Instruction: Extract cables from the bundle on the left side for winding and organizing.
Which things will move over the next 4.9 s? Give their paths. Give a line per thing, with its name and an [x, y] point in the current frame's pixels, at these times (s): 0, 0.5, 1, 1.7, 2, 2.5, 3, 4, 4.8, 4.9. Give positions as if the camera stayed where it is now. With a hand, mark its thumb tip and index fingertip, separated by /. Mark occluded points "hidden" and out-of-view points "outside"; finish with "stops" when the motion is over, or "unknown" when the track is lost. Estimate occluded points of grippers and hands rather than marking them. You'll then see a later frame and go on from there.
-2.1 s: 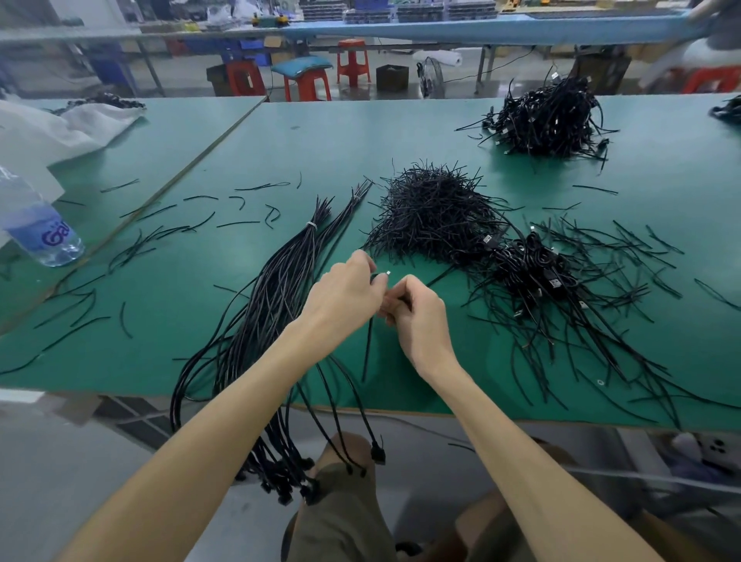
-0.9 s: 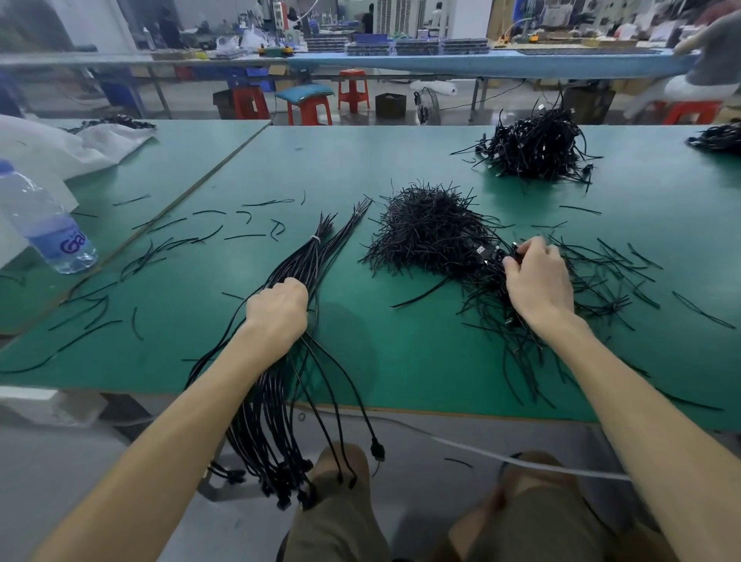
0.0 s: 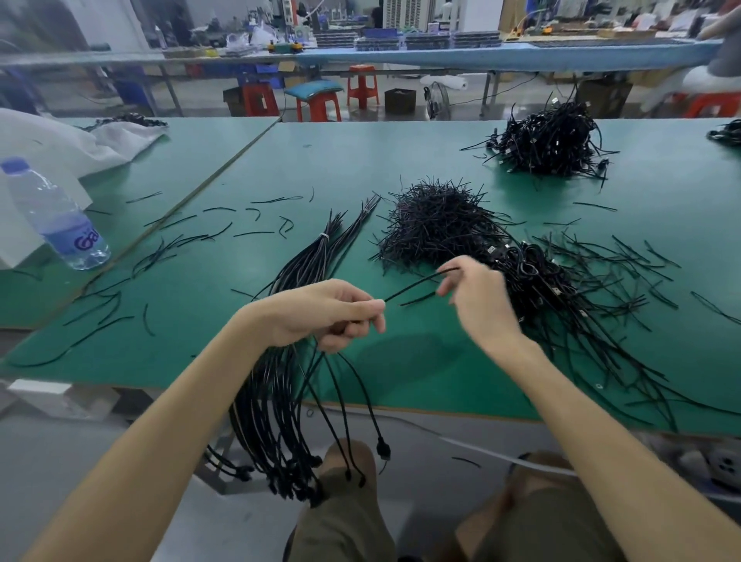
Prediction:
black USB cable: [394, 295] [406, 299] [445, 262] [388, 315] [380, 318] [409, 303] [369, 307] [389, 321] [368, 294] [372, 299]
left hand: [386, 307]/[377, 333] [409, 302]/[400, 330] [364, 287]/[368, 309] [351, 257]/[373, 265] [338, 239]/[359, 260] [416, 313]/[439, 322] [340, 228]/[356, 243] [404, 341]/[384, 380] [364, 260]/[367, 280] [373, 264]/[377, 286]
right hand: [473, 286]/[442, 273] [417, 314]/[401, 301] [468, 288]/[465, 269] [398, 314]/[394, 337] [389, 317]/[405, 359] [411, 271]/[425, 325] [387, 313]/[397, 350] [393, 296]/[425, 316] [375, 324]/[382, 311] [369, 334]/[374, 299]

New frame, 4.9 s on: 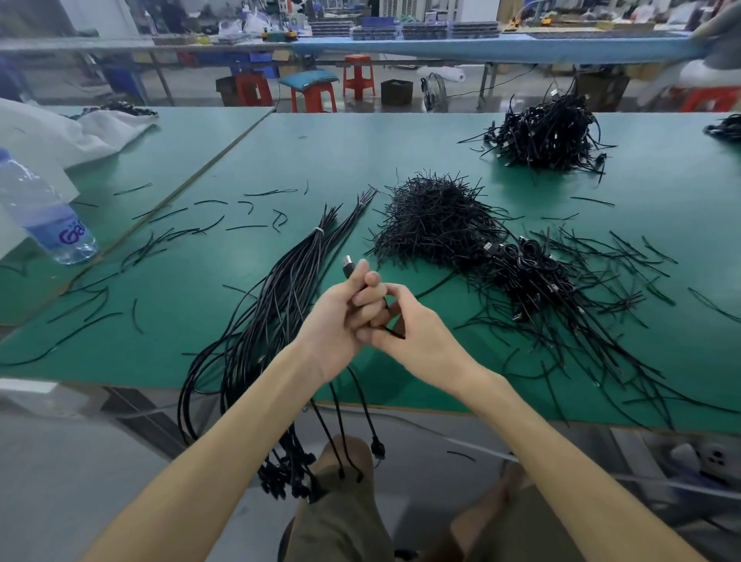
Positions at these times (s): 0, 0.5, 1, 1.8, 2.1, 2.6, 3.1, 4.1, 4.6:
black USB cable: [368, 297] [376, 296] [396, 320] [395, 311] [365, 273] [356, 262] [360, 266] [380, 278] [380, 281]
black twist tie: hidden hidden hidden hidden hidden [408, 303] [413, 308] [380, 296] [377, 293]
left hand: [369, 261]/[373, 284] [384, 292]/[408, 300] [387, 314]/[373, 313] [387, 302]/[379, 330] [356, 270]/[361, 299] [346, 265]/[356, 290] [348, 268]/[359, 294] [368, 275]/[374, 302] [369, 274]/[367, 302]
right hand: [365, 332]/[369, 296] [374, 322]/[371, 286] [404, 326]/[392, 317] [411, 321]/[401, 307] [392, 288]/[400, 250] [408, 266]/[426, 264] [419, 274]/[419, 286] [385, 295]/[387, 303] [380, 292]/[391, 291]

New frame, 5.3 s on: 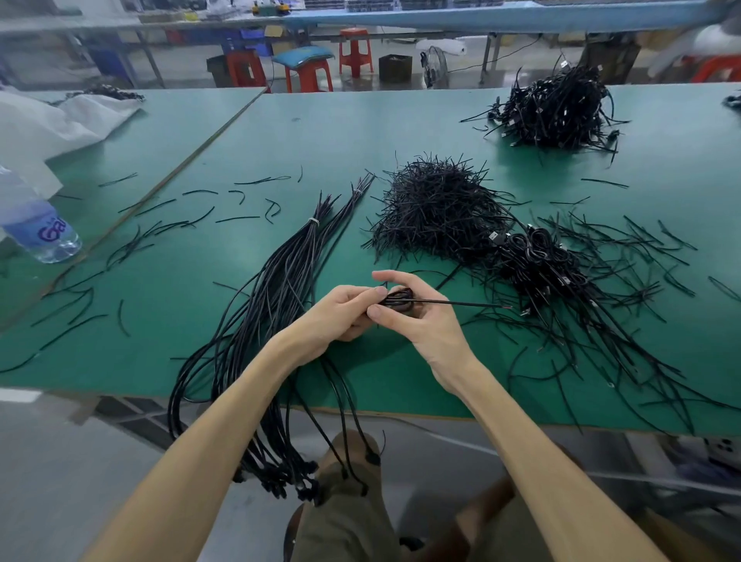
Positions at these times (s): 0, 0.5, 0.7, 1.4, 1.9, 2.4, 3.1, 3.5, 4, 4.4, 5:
black USB cable: [395, 300] [384, 289] [384, 291] [388, 286] [394, 292] [380, 304] [379, 315] [393, 313] [401, 300] stops
black twist tie: [381, 304] [373, 298] [373, 299] [386, 289] [391, 293] [379, 305] [384, 314] [398, 313] [409, 301] [403, 295] [401, 299]
left hand: [384, 286]/[370, 313] [373, 279]/[372, 308] [371, 281]/[363, 308] [365, 269]/[378, 289] [381, 278]/[378, 303] [376, 277]/[389, 288] [381, 284]/[371, 278] [380, 285]/[389, 252] [408, 310]/[398, 284] [400, 270]/[397, 261] [380, 307]/[403, 291]
right hand: [367, 310]/[375, 275] [372, 301]/[376, 298] [379, 299]/[383, 307] [395, 293]/[388, 307] [403, 297]/[394, 308] [392, 307]/[376, 311] [388, 305]/[394, 324] [400, 299]/[403, 316] [406, 299]/[396, 311] [407, 287]/[401, 310] [406, 287]/[402, 310]

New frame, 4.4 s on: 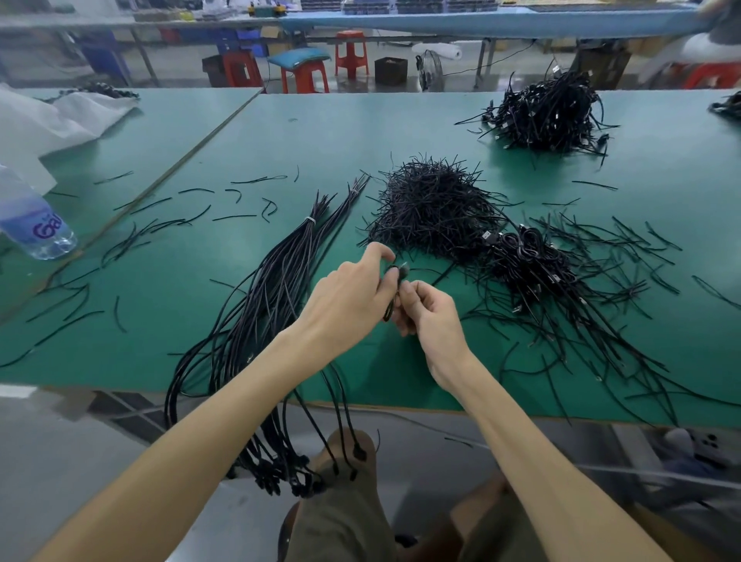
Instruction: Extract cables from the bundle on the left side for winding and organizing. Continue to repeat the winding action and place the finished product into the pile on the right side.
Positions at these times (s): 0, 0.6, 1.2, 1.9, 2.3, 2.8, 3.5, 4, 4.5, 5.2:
black USB cable: [394, 292] [391, 295] [374, 314] [392, 302] [402, 288] [391, 293] [384, 301] [402, 282] [519, 227] hidden
black twist tie: [398, 292] [397, 296] [383, 308] [397, 301] [407, 291] [396, 294] [392, 295] [398, 284] hidden hidden
left hand: [396, 268]/[392, 259] [376, 304]/[398, 288] [384, 280]/[355, 323] [374, 309]/[400, 284] [396, 286]/[373, 306] [392, 275]/[377, 318] [389, 280]/[386, 314] [383, 278]/[387, 289] [288, 288]/[269, 298] [343, 272]/[337, 290]
right hand: [403, 284]/[396, 307] [401, 285]/[398, 307] [389, 294]/[392, 316] [395, 292]/[393, 314] [399, 296]/[390, 309] [404, 290]/[397, 309] [402, 285]/[398, 308] [399, 284]/[397, 289] [509, 228]/[524, 238] [403, 316]/[398, 270]

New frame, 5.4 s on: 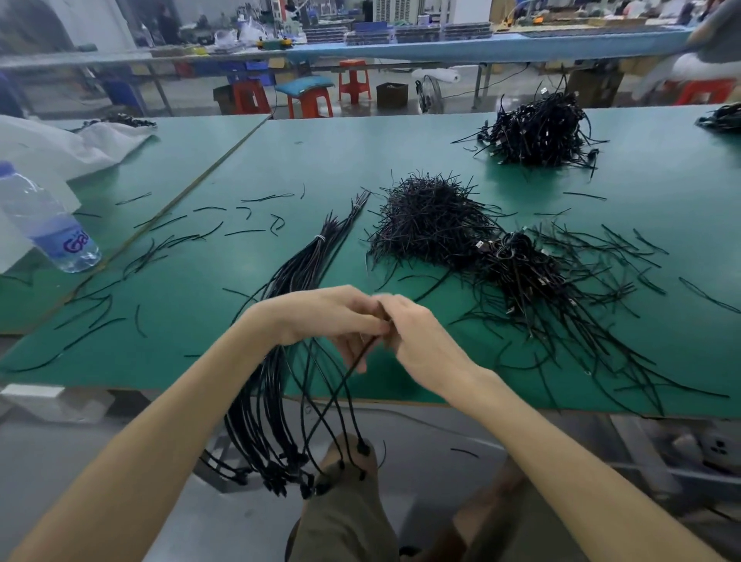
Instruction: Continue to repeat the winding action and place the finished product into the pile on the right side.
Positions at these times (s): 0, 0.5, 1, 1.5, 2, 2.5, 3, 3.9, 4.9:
black USB cable: [376, 334] [410, 260] [402, 303] [427, 260] [386, 298] [395, 292] [372, 304] [384, 326] [350, 320]
left hand: [389, 327]/[381, 346] [367, 280]/[359, 306] [387, 292]/[385, 316] [322, 254]/[330, 255] [263, 226]/[282, 240] [368, 314]/[381, 333] [373, 290]/[407, 313] [395, 341]/[383, 367] [353, 281]/[347, 323]
right hand: [388, 329]/[367, 309] [459, 304]/[459, 284] [427, 312]/[412, 312] [478, 284]/[467, 295] [443, 323]/[428, 338] [432, 274]/[435, 311] [373, 292]/[377, 338] [395, 291]/[416, 334] [367, 325]/[415, 343]

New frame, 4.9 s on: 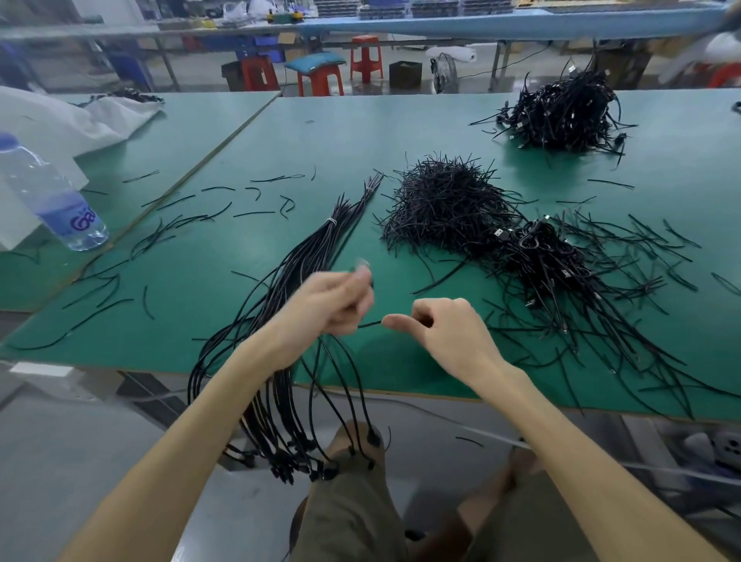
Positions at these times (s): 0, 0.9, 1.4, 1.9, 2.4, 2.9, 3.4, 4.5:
black USB cable: [365, 309] [364, 275] [388, 291] [380, 288] [393, 289] [385, 305] [387, 304] [398, 316]
left hand: [370, 269]/[362, 313] [349, 235]/[382, 241] [393, 279]/[389, 315] [371, 256]/[382, 285] [386, 285]/[399, 294] [382, 304]/[384, 286] [384, 304]/[387, 289] [380, 316]/[372, 326]
right hand: [383, 315]/[431, 336] [382, 293]/[396, 333] [402, 297]/[420, 335] [375, 319]/[384, 259] [392, 305]/[395, 264] [401, 321]/[393, 276] [401, 316]/[407, 318] [407, 323]/[401, 320]

